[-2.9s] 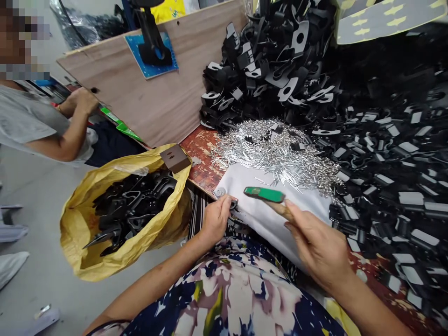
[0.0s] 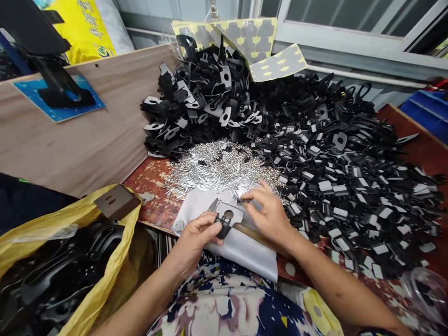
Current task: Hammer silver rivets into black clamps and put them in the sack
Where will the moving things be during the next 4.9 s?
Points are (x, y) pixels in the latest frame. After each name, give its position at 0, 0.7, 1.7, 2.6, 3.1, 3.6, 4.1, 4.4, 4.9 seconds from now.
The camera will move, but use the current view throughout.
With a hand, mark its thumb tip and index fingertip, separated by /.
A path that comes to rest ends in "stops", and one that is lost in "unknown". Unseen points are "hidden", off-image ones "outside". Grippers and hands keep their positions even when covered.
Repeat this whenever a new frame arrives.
black plastic clamp: (227, 217) (219, 225) (225, 236) (194, 219) (201, 228) (203, 220) (201, 221) (201, 214) (199, 223)
small black clamp piece: (244, 199) (222, 221) hidden hidden hidden hidden hidden hidden hidden
silver rivet: hidden hidden hidden (228, 194) (202, 226) (204, 217) hidden hidden hidden
left hand: (224, 225)/(223, 228) (220, 225)/(222, 228) (227, 245)/(227, 252) (180, 218)/(189, 222) (200, 215)/(207, 223) (194, 212)/(202, 220) (195, 214)/(201, 220) (200, 214)/(194, 229) (199, 238)/(192, 231)
right hand: (247, 198)/(241, 198) (233, 214)/(223, 211) (228, 259)/(230, 238) (234, 196)/(228, 196) (208, 222)/(208, 226) (215, 219)/(210, 216) (205, 224)/(199, 230) (197, 234)/(200, 240) (202, 236)/(199, 241)

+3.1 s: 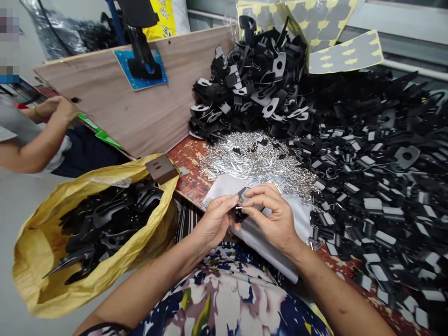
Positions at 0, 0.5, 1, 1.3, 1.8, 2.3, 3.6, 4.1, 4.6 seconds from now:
hammer with wooden handle: hidden hidden hidden hidden hidden (264, 219) (266, 215) (255, 208) (254, 207)
yellow woven sack: (98, 233) (98, 233) (98, 233) (98, 233) (98, 233) (98, 233) (98, 233) (98, 233) (94, 212)
black plastic clamp: (238, 209) (238, 202) (237, 203) (237, 196) (234, 204) (221, 217) hidden hidden hidden
left hand: (239, 196)/(241, 206) (233, 193)/(236, 203) (233, 195)/(234, 203) (237, 196)/(227, 209) (233, 218)/(224, 210) (220, 210)/(226, 212) unknown
right hand: (246, 205)/(245, 208) (254, 204)/(250, 200) (243, 206)/(235, 210) (233, 213)/(232, 220) (238, 216)/(232, 220) (275, 230)/(272, 224) (264, 219)/(258, 213) (259, 213)/(254, 204) (258, 212)/(253, 204)

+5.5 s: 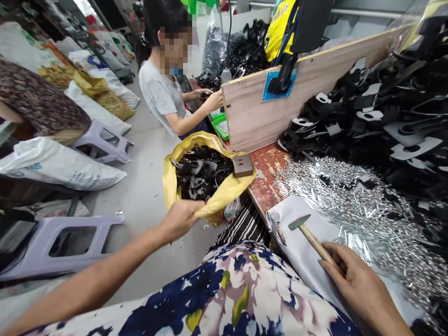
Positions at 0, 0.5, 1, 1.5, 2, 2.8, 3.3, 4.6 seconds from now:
hammer with wooden handle: (323, 251) (320, 254) (340, 275) stops
yellow woven sack: (204, 177) (241, 181) (275, 206) stops
black plastic clamp: hidden hidden hidden (345, 255) (338, 239) (343, 253) (372, 263) (337, 243)
small black clamp piece: hidden hidden hidden hidden outside (376, 274) (366, 261) hidden
left hand: (194, 200)/(193, 205) (215, 217)/(224, 199) unknown
right hand: (321, 259)/(322, 247) (328, 268)/(323, 252) outside (395, 274)/(387, 251) outside (391, 289)/(371, 273) (378, 269)/(363, 249) (411, 254)/(389, 245)

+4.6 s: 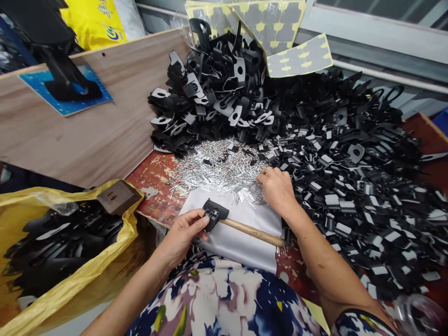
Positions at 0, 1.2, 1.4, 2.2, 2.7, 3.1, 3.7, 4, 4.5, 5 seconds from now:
black plastic clamp: (214, 214) (214, 212) (203, 211) (197, 211) (200, 214) (194, 216) (200, 221) (198, 218) (194, 219) (192, 214)
silver rivet: hidden hidden hidden (232, 180) (198, 213) (196, 217) hidden hidden hidden hidden
left hand: (214, 219)/(209, 226) (219, 220)/(206, 233) (205, 218)/(196, 229) (187, 212)/(188, 217) (195, 206)/(198, 218) (191, 207)/(196, 214) (192, 210)/(201, 215) (191, 209)/(200, 215) (191, 211)/(198, 217) (192, 223)/(186, 223)
right hand: (262, 182)/(254, 183) (232, 219)/(220, 210) (228, 197)/(224, 202) (242, 185)/(233, 182) (212, 213)/(210, 215) (203, 216)/(196, 216) (204, 211)/(206, 214) (211, 210)/(204, 213) (202, 218)/(198, 224) (193, 224)/(194, 226)

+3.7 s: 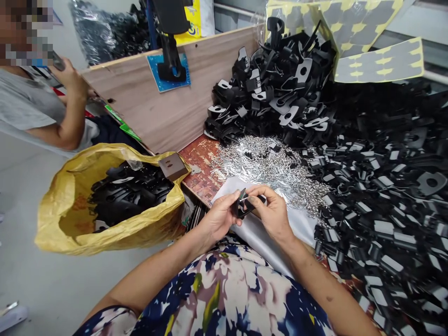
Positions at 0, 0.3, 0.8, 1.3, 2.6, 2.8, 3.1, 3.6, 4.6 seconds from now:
hammer with wooden handle: hidden hidden hidden hidden (264, 227) (266, 220) (281, 225) stops
black plastic clamp: (245, 203) (244, 201) (240, 200) (240, 195) (227, 223) (229, 226) (239, 221) hidden hidden
left hand: (242, 191)/(244, 199) (239, 190)/(242, 199) (240, 192)/(240, 200) (240, 203)/(231, 202) (227, 209)/(229, 218) (223, 205)/(229, 209) (233, 203)/(237, 203) (240, 202)/(240, 202) (258, 201)/(254, 201)
right hand: (250, 196)/(251, 199) (260, 196)/(254, 197) (248, 202)/(243, 206) (242, 204)/(239, 206) (276, 240)/(264, 220) (273, 229)/(266, 217) (255, 236)/(246, 220) (361, 145)/(346, 148) (313, 200)/(302, 195)

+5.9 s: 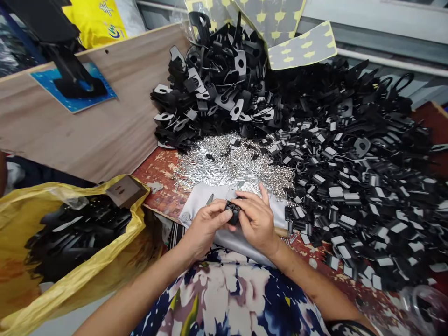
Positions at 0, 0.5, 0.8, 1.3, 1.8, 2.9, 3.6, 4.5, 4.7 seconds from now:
hammer with wooden handle: (249, 219) (249, 219) (249, 219) (249, 219) (249, 219) hidden hidden (240, 218) (230, 224)
black plastic clamp: (233, 211) (220, 202) (228, 207) (225, 207) (213, 203) (209, 207) (197, 222) (196, 234) (193, 237)
silver rivet: hidden hidden hidden hidden (244, 173) (206, 208) hidden hidden hidden
left hand: (237, 213)/(239, 216) (219, 213)/(218, 215) (228, 214)/(224, 219) (224, 212)/(216, 222) (201, 201)/(205, 208) (204, 201)/(209, 207) (203, 226)/(196, 212) (193, 219)/(198, 229) (189, 220)/(196, 226)
right hand: (240, 210)/(228, 204) (254, 182)/(248, 186) (249, 186)/(247, 189) (244, 181)/(242, 186) (249, 177)/(245, 179) (216, 212)/(209, 214) (213, 221)/(204, 216) (248, 230)/(232, 214) (242, 232)/(228, 216)

